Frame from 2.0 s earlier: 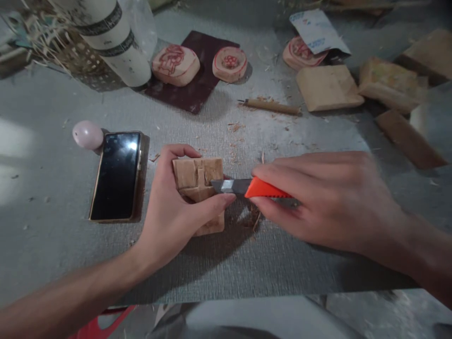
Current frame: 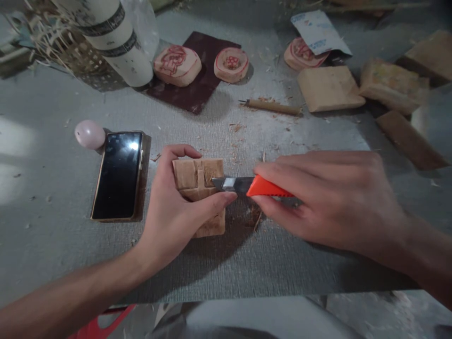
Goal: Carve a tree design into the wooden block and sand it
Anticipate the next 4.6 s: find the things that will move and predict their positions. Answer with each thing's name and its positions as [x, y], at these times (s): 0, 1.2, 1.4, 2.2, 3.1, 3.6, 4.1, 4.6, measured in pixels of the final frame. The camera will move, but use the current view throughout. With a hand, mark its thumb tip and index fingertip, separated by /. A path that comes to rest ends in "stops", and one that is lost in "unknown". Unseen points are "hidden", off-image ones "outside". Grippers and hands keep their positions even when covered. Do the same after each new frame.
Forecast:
left hand: [233, 193]/[197, 163] [236, 190]/[197, 174] [235, 192]/[196, 172] [233, 189]/[196, 169] [229, 195]/[199, 162] [228, 188]/[201, 164] [224, 187]/[199, 158] [225, 189]/[199, 166]
right hand: [263, 186]/[263, 187] [261, 184]/[260, 184] [261, 182]/[260, 181] [267, 182]/[264, 181] [265, 188]/[271, 191] [272, 176]/[270, 176] [270, 182]/[268, 182] [268, 180]/[270, 184]

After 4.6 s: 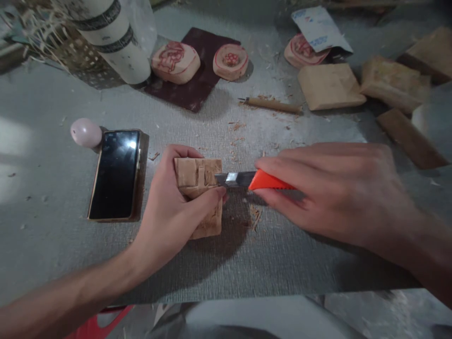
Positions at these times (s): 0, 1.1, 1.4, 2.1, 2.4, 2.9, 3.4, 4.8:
wooden block with carved tree: [198, 197] [202, 200] [200, 198] [200, 199] [200, 198] [191, 187] [202, 176] [196, 198]
orange utility knife: [268, 181] [273, 181] [272, 181] [270, 177] [269, 179] [277, 166] [296, 137] [279, 158]
left hand: [224, 189]/[198, 165] [227, 191]/[199, 164] [226, 189]/[197, 163] [225, 189]/[197, 163] [225, 190]/[198, 164] [219, 179]/[185, 153] [199, 178]/[190, 186] [223, 193]/[205, 175]
right hand: [268, 179]/[269, 183] [265, 186]/[275, 190] [262, 185]/[270, 189] [259, 181]/[275, 190] [257, 185]/[269, 192] [271, 171]/[270, 180] [290, 140]/[281, 155] [273, 162]/[273, 171]

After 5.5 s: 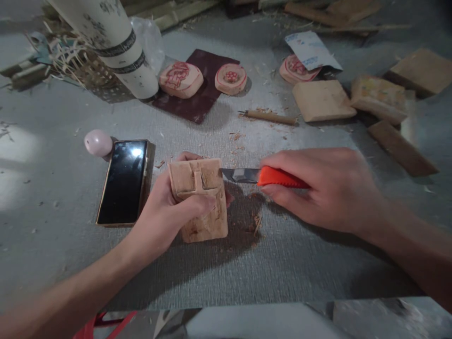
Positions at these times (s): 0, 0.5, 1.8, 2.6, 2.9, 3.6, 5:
wooden block with carved tree: [199, 201] [201, 201] [202, 193] [200, 196] [200, 195] [196, 187] [199, 192]
orange utility knife: [271, 177] [269, 178] [264, 178] [261, 183] [260, 181] [262, 174] [258, 183]
left hand: [221, 195]/[206, 172] [224, 194]/[206, 169] [224, 180]/[212, 170] [200, 171]/[195, 192] [200, 167]/[197, 184] [192, 158]/[195, 158] [197, 167]/[194, 181]
right hand: [263, 185]/[267, 187] [260, 186]/[265, 188] [263, 185]/[230, 165] [255, 190]/[225, 175] [253, 191]/[228, 174] [256, 183]/[233, 163] [251, 190]/[224, 175]

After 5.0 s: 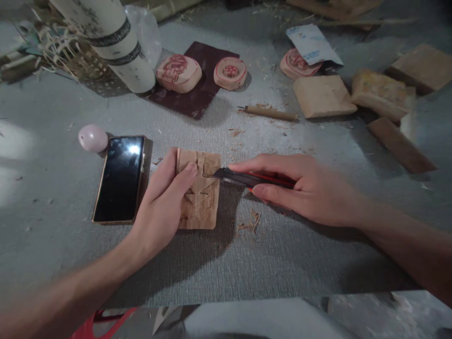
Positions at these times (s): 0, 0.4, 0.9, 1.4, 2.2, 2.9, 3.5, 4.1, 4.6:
orange utility knife: [258, 180] [258, 175] [263, 171] [257, 178] stops
right hand: [250, 187]/[223, 172] [251, 184]/[223, 164] [254, 179]/[228, 160] [249, 186]/[221, 169] [248, 184]/[221, 170] [248, 185]/[223, 168] [251, 184]/[224, 164] [247, 187]/[222, 171] [252, 184]/[224, 163]

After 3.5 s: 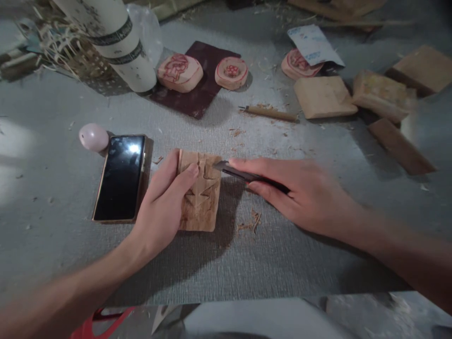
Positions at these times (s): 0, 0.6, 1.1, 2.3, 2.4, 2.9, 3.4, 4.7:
orange utility knife: [256, 178] [257, 180] [257, 177] [258, 176] [258, 178] [268, 167] [268, 164] [259, 177]
right hand: [252, 184]/[225, 164] [248, 187]/[223, 171] [252, 184]/[225, 163] [251, 183]/[225, 165] [250, 184]/[224, 168] [255, 171]/[239, 152] [257, 170]/[254, 171] [251, 182]/[251, 188]

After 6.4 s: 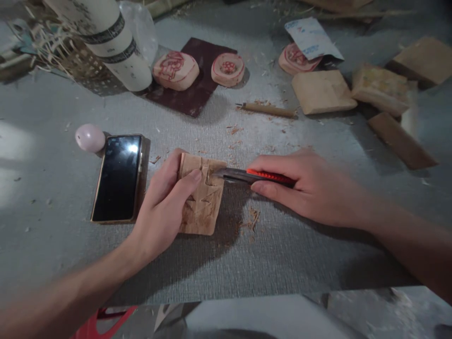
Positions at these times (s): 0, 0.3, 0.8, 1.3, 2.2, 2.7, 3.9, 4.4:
wooden block with carved tree: [200, 193] [203, 197] [224, 240] [234, 227] [199, 155] [198, 157] [196, 154] [200, 155]
orange utility knife: [258, 177] [263, 165] [256, 184] [265, 165] [272, 167] [259, 190] [254, 192] [253, 195]
left hand: [199, 170]/[192, 183] [201, 168]/[190, 190] [244, 224]/[228, 196] [240, 209]/[219, 181] [203, 163]/[201, 155] [205, 170]/[198, 147] [230, 200]/[198, 149] [231, 199]/[203, 148]
right hand: [248, 185]/[257, 194] [254, 172]/[268, 182] [239, 207]/[249, 200] [246, 187]/[257, 180] [253, 178]/[257, 175] [250, 196]/[253, 199] [249, 194]/[251, 195] [249, 197]/[254, 201]

